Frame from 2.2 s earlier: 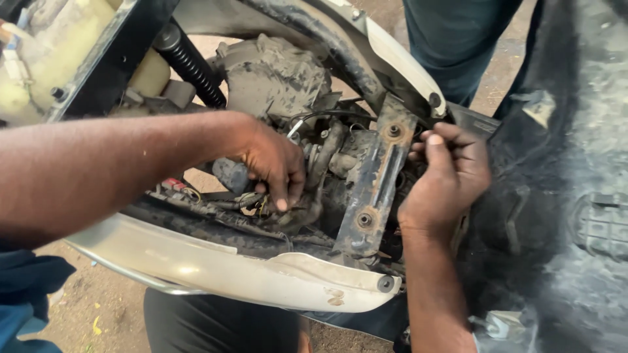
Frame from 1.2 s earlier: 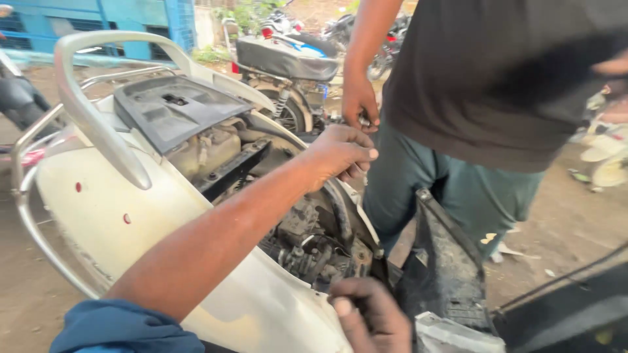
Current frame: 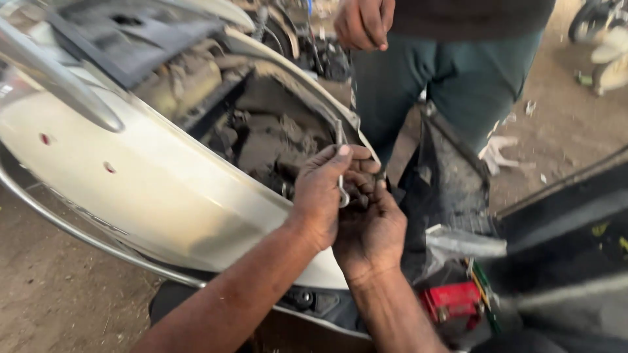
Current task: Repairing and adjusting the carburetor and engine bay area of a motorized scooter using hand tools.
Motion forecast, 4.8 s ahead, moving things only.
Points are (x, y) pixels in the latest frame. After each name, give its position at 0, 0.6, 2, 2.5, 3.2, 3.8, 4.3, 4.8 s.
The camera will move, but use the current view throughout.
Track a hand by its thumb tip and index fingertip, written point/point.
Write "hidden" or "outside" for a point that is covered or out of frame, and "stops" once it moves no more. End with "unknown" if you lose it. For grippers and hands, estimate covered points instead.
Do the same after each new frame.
small silver spanner: (341, 165) (364, 181) (388, 183) (406, 199) (393, 201) (391, 207) (382, 219) hidden
left hand: (345, 145)/(363, 153) (369, 175)/(381, 180) (376, 173)/(383, 164) (386, 207)/(389, 199) (375, 193)/(378, 191) (373, 200)/(374, 202) (378, 208)/(381, 201) (377, 217)/(383, 208)
right hand: (387, 184)/(361, 174) (359, 206)/(348, 198) (384, 189)/(386, 181) (409, 193)/(413, 188) (383, 217)/(388, 208) (383, 218)/(383, 208) (385, 231)/(384, 219) (383, 235)/(385, 232)

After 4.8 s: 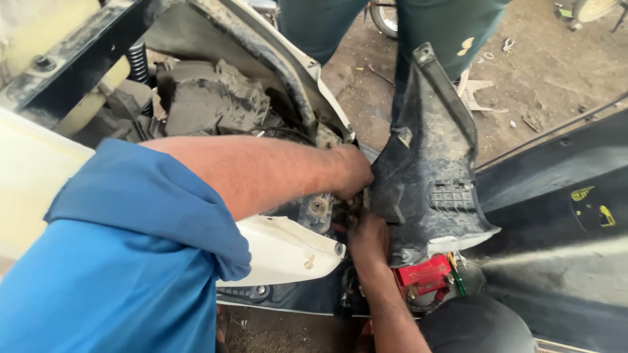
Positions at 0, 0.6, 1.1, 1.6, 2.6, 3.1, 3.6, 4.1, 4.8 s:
left hand: (345, 197)/(352, 184) (343, 197)/(349, 191) (344, 194)/(350, 189) (351, 198)/(355, 193) (361, 200)/(357, 197) (365, 180)/(371, 173) (343, 186)/(351, 185) (349, 190)/(363, 188) (348, 193)/(356, 191)
right hand: (352, 216)/(354, 212) (349, 216)/(352, 218) (349, 211)/(351, 211) (350, 210)/(353, 202) (350, 207)/(355, 197) (354, 201)/(358, 187) (348, 203)/(358, 182) (349, 201)/(355, 185) (348, 201)/(354, 186)

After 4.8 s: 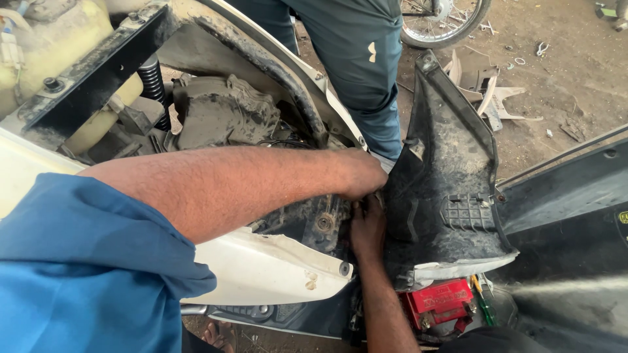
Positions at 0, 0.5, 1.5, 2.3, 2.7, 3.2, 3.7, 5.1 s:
left hand: (355, 192)/(363, 190) (357, 195)/(368, 190) (358, 198)/(364, 190) (363, 191)/(366, 187) (355, 202)/(361, 188) (366, 154)/(376, 148) (371, 165)/(378, 161) (368, 164)/(375, 160)
right hand: (357, 202)/(363, 186) (358, 201)/(361, 189) (362, 205)/(366, 193) (358, 211)/(355, 201) (363, 205)/(360, 201) (353, 204)/(359, 198) (341, 200)/(343, 194) (341, 202)/(342, 194)

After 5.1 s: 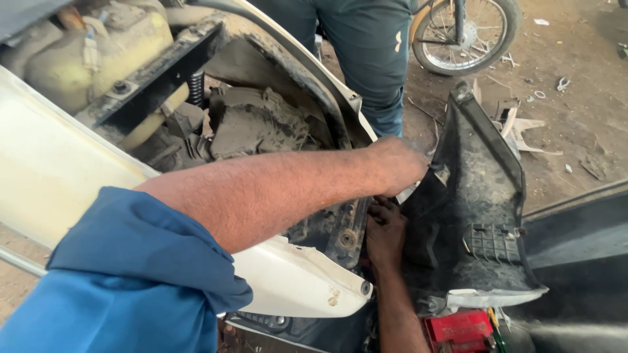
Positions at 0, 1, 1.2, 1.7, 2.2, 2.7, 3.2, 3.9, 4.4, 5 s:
left hand: (396, 178)/(403, 175) (391, 180)/(399, 178) (389, 181)/(397, 179) (396, 208)/(406, 195) (399, 195)/(396, 195) (388, 205)/(387, 196) (387, 210)/(383, 199) (394, 208)/(393, 200) (396, 187)/(396, 182) (330, 119)/(337, 111)
right hand: (363, 213)/(365, 205) (364, 215)/(365, 209) (369, 215)/(373, 209) (400, 213)/(405, 201) (386, 220)/(387, 213) (386, 218)/(390, 204) (390, 212)/(395, 197) (388, 221)/(397, 204) (396, 214)/(411, 209) (371, 218)/(377, 212)

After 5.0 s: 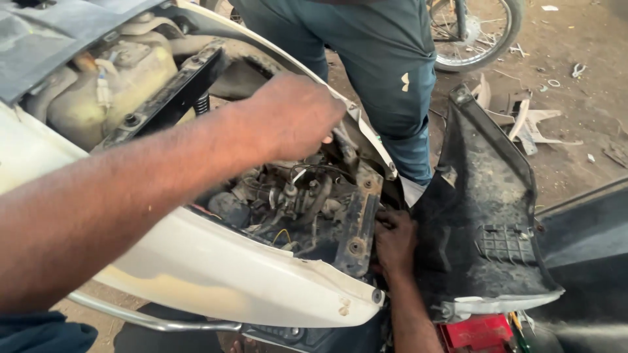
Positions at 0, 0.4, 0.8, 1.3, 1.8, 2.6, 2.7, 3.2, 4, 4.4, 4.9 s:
small silver spanner: (341, 137) (333, 146) (338, 163) (359, 164) (390, 201) (386, 202) (386, 202) hidden hidden hidden hidden
left hand: (314, 130)/(320, 121) (306, 135)/(305, 128) (312, 147)/(313, 142) (339, 160)/(340, 147) (387, 213)/(380, 198) (380, 183)/(390, 174) (380, 183)/(389, 174) (400, 173)/(417, 159) outside outside/(346, 348) outside
right hand: (373, 220)/(378, 213) (371, 217)/(376, 211) (369, 218)/(372, 211) (377, 218)/(381, 212) (397, 214)/(398, 198) (387, 220)/(382, 207) (387, 220)/(382, 207) (388, 219)/(382, 205) (384, 210)/(391, 212) (390, 217)/(395, 224) (393, 224)/(395, 220)

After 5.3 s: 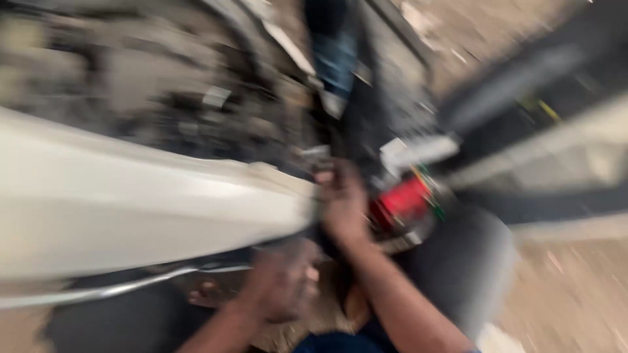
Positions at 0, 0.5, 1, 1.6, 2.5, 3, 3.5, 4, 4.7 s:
small silver spanner: (318, 157) (386, 277) (452, 186) (453, 184) (456, 181) (456, 181) (456, 181) (456, 181) hidden
dusty black plastic cover panel: (392, 88) (392, 88) (392, 88) (392, 88) (420, 100) (421, 87) (435, 108) (417, 114) (417, 114)
left hand: (317, 279)/(317, 267) (394, 315)/(392, 281) (359, 273)/(347, 243) (313, 306)/(310, 278) (451, 177)/(439, 155) (471, 177)/(460, 156) (465, 183)/(446, 164) (352, 143)/(352, 135) (321, 131)/(323, 132)
right hand: (332, 174)/(332, 168) (398, 290)/(400, 279) (462, 189)/(465, 180) (424, 196)/(418, 179) (341, 175)/(350, 160) (318, 144)/(323, 131) (314, 152)/(313, 136) (316, 150)/(318, 133) (317, 150)/(320, 130)

